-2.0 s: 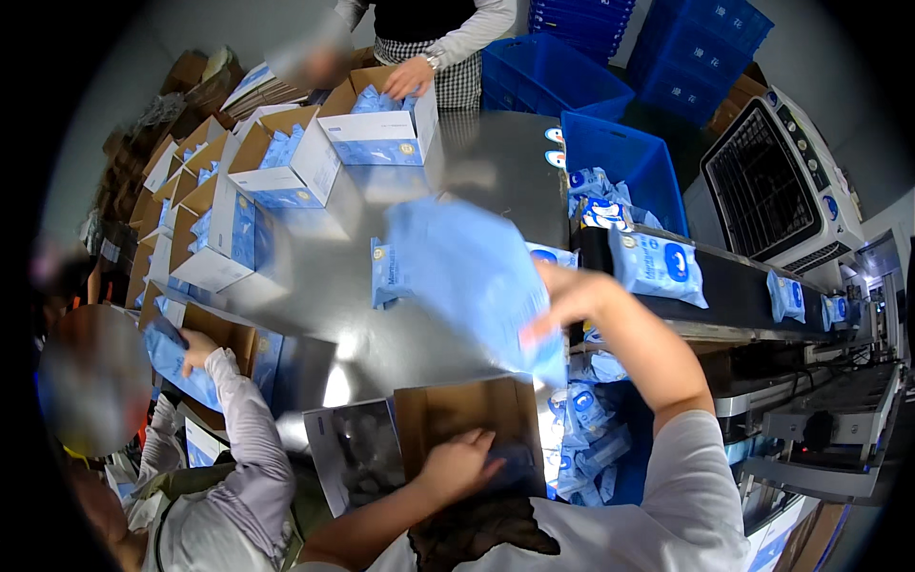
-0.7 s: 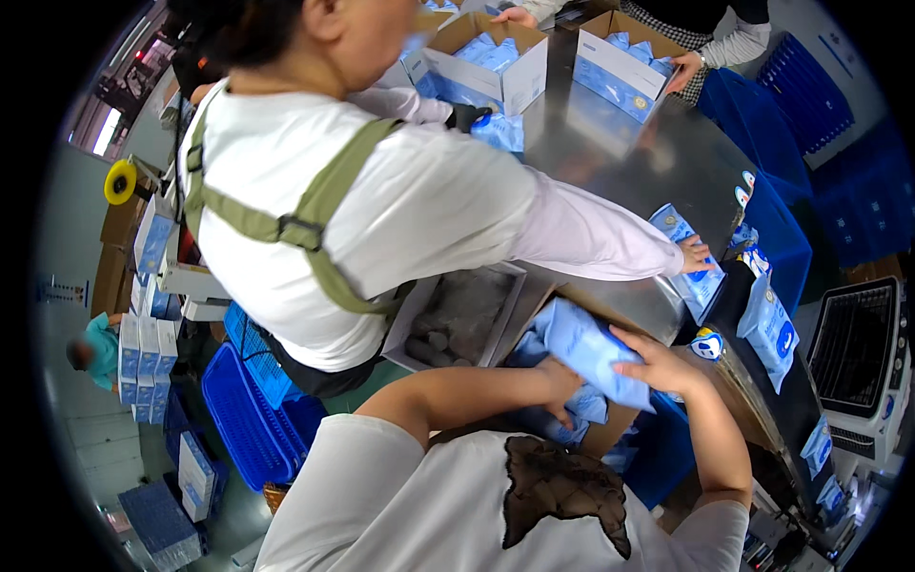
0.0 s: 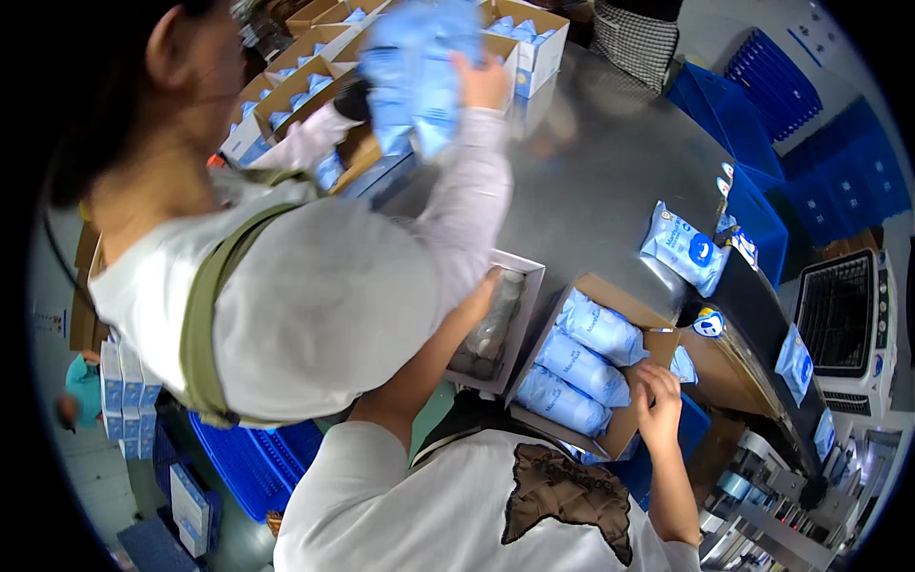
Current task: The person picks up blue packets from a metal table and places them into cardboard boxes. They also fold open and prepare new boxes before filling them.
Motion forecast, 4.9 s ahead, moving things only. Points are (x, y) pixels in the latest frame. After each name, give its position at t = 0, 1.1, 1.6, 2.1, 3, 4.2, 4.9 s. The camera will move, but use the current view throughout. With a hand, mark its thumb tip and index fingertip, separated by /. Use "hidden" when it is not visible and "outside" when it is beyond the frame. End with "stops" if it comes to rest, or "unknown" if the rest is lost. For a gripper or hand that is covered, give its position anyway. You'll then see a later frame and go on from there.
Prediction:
white and blue cardboard box: (589, 368) (590, 367) (585, 367) (604, 384) (613, 375) (606, 307) (473, 83)
left hand: (490, 280)/(498, 270) (516, 283)/(515, 280) (527, 305)/(528, 299) (529, 330)/(535, 316) (474, 372)/(478, 357) (487, 386)/(496, 367) (493, 380)/(490, 337)
right hand: (643, 386)/(643, 373) (632, 445)/(644, 433) (589, 442)/(615, 416) (675, 472)/(670, 463) (646, 433)/(644, 423) (638, 367)/(646, 350) (625, 304)/(636, 287)

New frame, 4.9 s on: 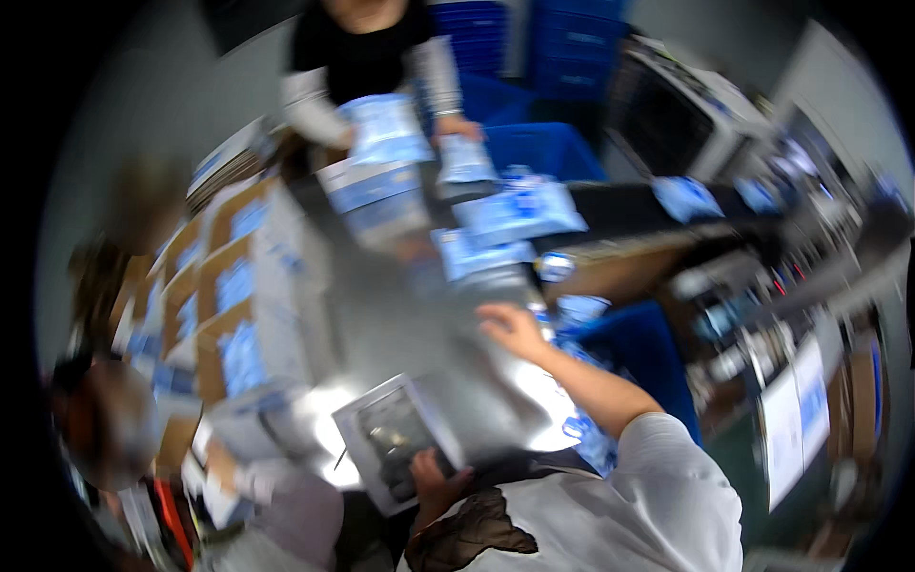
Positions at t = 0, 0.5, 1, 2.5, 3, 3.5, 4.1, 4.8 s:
white and blue cardboard box: (793, 418) (802, 418) (776, 432) (495, 399) (494, 387) (489, 389) (493, 389) (514, 398)
blue wipes packet: hidden (585, 229) (585, 229) (585, 229) (585, 229) (466, 231) (511, 423) (513, 424)
blue wipes packet: hidden hidden (717, 208) (717, 208) (717, 208) (717, 208) (717, 208) (451, 282)
blue wipes packet: hidden hidden hidden (486, 257) (486, 257) (486, 257) (486, 257) (420, 289)
left hand: (467, 472)/(432, 448) (433, 443)/(411, 408) (518, 384)/(511, 356) (501, 450)/(465, 394) (413, 377)/(433, 370) (432, 385)/(429, 357) (428, 386)/(429, 359) (430, 301)/(433, 317)
right hand: (485, 330)/(480, 310) (766, 436)/(772, 427) (848, 505)/(851, 487) (574, 391)/(560, 400) (581, 437)/(569, 439) (475, 262)/(452, 213) (513, 436)/(492, 434) (453, 277)/(459, 290)

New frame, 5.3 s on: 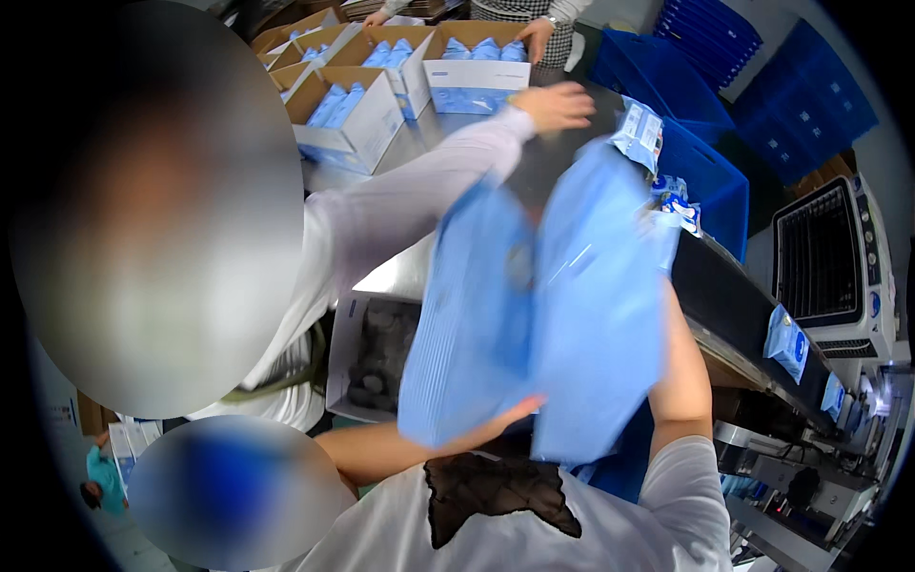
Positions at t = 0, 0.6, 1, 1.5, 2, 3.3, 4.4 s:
white and blue cardboard box: (515, 401) (515, 401) (515, 401) (515, 401) (515, 401) (512, 428) (513, 388)
blue wipes packet: (511, 420) (528, 426) (540, 429) (509, 434) stops
blue wipes packet: (600, 300) (501, 365) (501, 383) (591, 418) (578, 449) (495, 395) (495, 395)
blue wipes packet: (469, 315) (471, 378) (483, 401) (523, 370) (505, 397) (504, 406) (504, 406)
left hand: (550, 408)/(527, 343) (537, 429)/(538, 381) (526, 452)/(525, 416) (518, 374)/(534, 345) (533, 393)/(547, 364) (389, 361)/(385, 350) (424, 415)/(409, 378)
right hand: (620, 233)/(581, 227) (516, 386)/(497, 330) (526, 402)/(504, 352) (609, 448)/(594, 351) (591, 453)/(550, 385) (549, 434)/(545, 423) (553, 461)/(571, 425)

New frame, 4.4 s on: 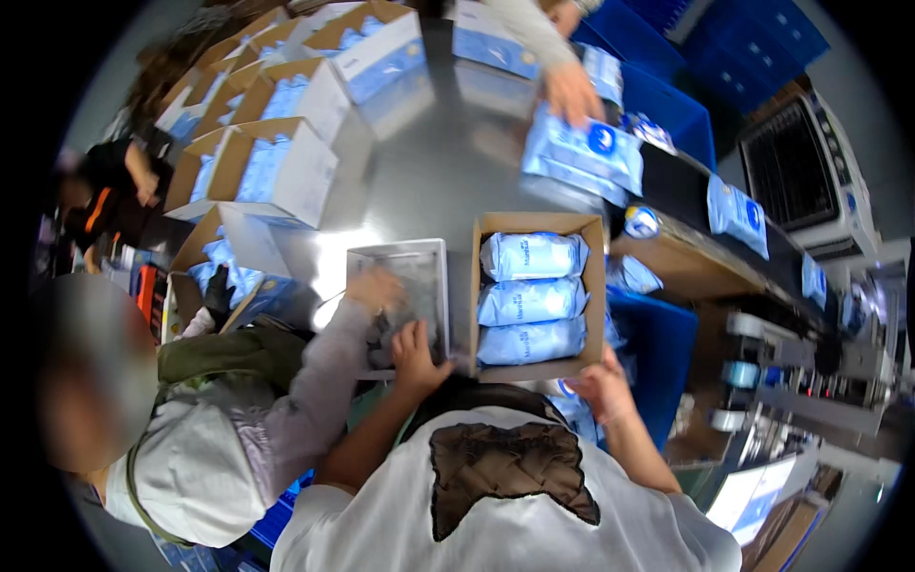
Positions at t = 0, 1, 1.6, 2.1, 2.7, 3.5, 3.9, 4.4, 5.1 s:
white and blue cardboard box: (538, 297) (376, 158) stops
white and blue cardboard box: (753, 500) (753, 500) (747, 555) (663, 373) (560, 328) (520, 296) (558, 290) (527, 297) (531, 297)
blue wipes packet: hidden hidden (838, 335) (838, 335) (838, 335) (838, 335) (838, 335) (559, 138) (534, 336)
left hand: (449, 359)/(428, 322) (480, 330)/(465, 285) (550, 367)/(573, 341) (523, 204)/(557, 195) (524, 280)/(497, 219) (496, 330)/(489, 255) (436, 264)/(467, 265) (476, 261)/(486, 235) (489, 261)/(488, 235)
right hand: (585, 373)/(592, 338) (685, 353)/(708, 328) (718, 564)/(728, 555) (704, 492)/(713, 478) (615, 386)/(611, 367) (584, 335)/(575, 328) (572, 375)/(542, 357) (567, 166)/(569, 108) (548, 175)/(543, 156)

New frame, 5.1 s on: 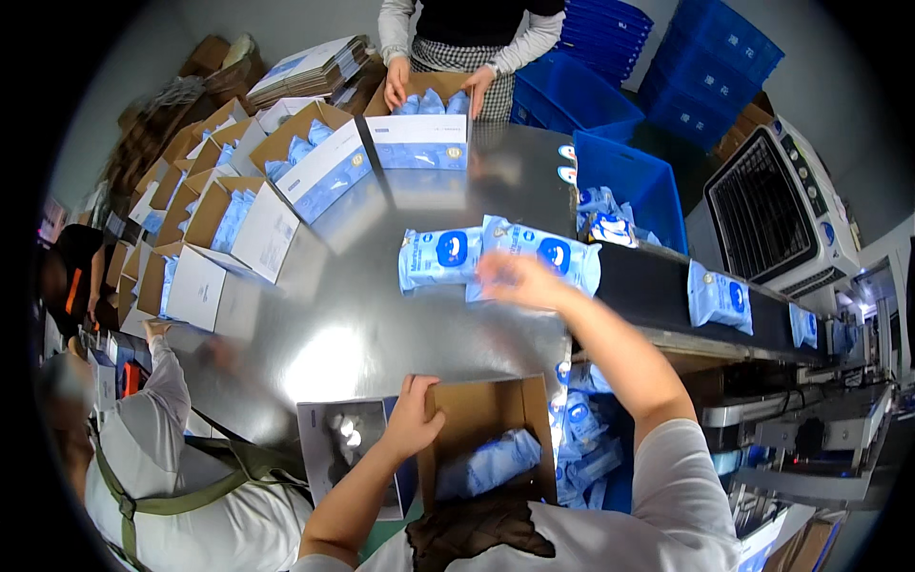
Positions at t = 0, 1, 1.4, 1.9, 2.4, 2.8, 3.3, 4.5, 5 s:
white and blue cardboard box: (486, 443) (508, 477) stops
blue wipes packet: (543, 257) (519, 289) (518, 406) (525, 431) (552, 436) (494, 416) (503, 438) (541, 446) (515, 458)
blue wipes packet: (486, 290) (405, 359) (461, 465) (474, 470) (498, 495) (364, 517) (424, 414) (536, 431) (518, 425)
left hand: (440, 407)/(436, 380) (504, 415)/(463, 370) (524, 482)/(516, 460) (527, 499)/(497, 451) (523, 521)/(443, 453) (357, 551)/(354, 501) (384, 421)/(418, 382) (531, 472)/(533, 421) (411, 460)/(406, 451)
right hand: (493, 309)/(487, 285) (553, 290)/(494, 271) (503, 390)/(493, 389) (561, 483)/(502, 382) (587, 483)/(512, 402) (520, 426)/(474, 397) (469, 423)/(455, 382) (562, 455)/(550, 409) (583, 442)/(600, 406)

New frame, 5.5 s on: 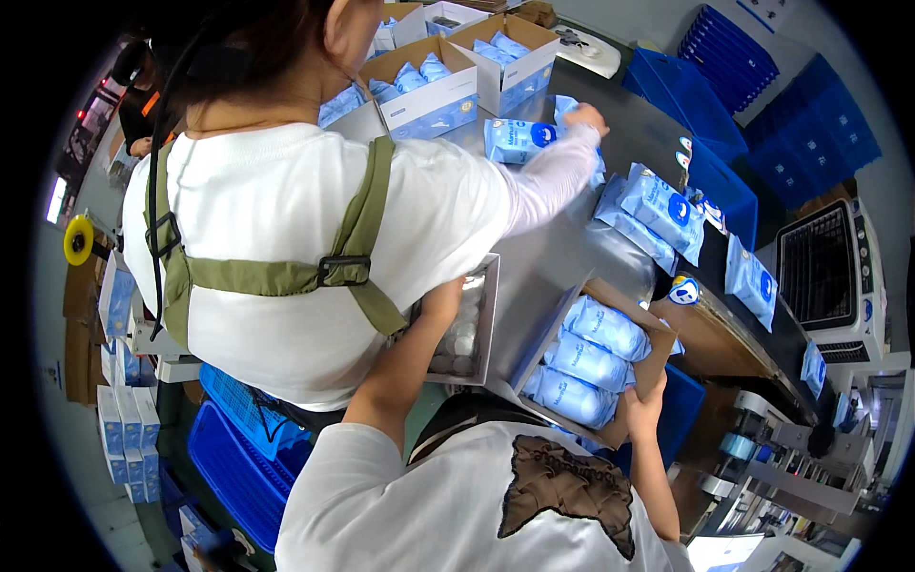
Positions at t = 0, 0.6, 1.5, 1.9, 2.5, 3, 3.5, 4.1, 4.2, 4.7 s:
white and blue cardboard box: (593, 360) (597, 362) (596, 362) (592, 360) (597, 364) (596, 279) (444, 150) (400, 161) stops
flat white and blue cardboard box: hidden (715, 564) (715, 564) (715, 564) (715, 564) (715, 564) (715, 564) (715, 564) (715, 564) outside
left hand: (459, 279)/(456, 274) (550, 347)/(557, 342) (476, 336)/(474, 312) (462, 351)/(464, 331) (570, 363)/(584, 342) (503, 394)/(492, 358) (483, 401)/(491, 380) (486, 328)/(481, 299) (516, 346)/(515, 314) (573, 382)/(594, 366)
right hand: (629, 388)/(657, 362) (627, 386)/(655, 358) (628, 388)/(657, 361) (631, 390)/(659, 362) (618, 412)/(630, 385) (640, 318)/(638, 288) (447, 186)/(472, 173) (714, 432)/(745, 415) (699, 489)/(747, 480) (673, 558)/(700, 551)

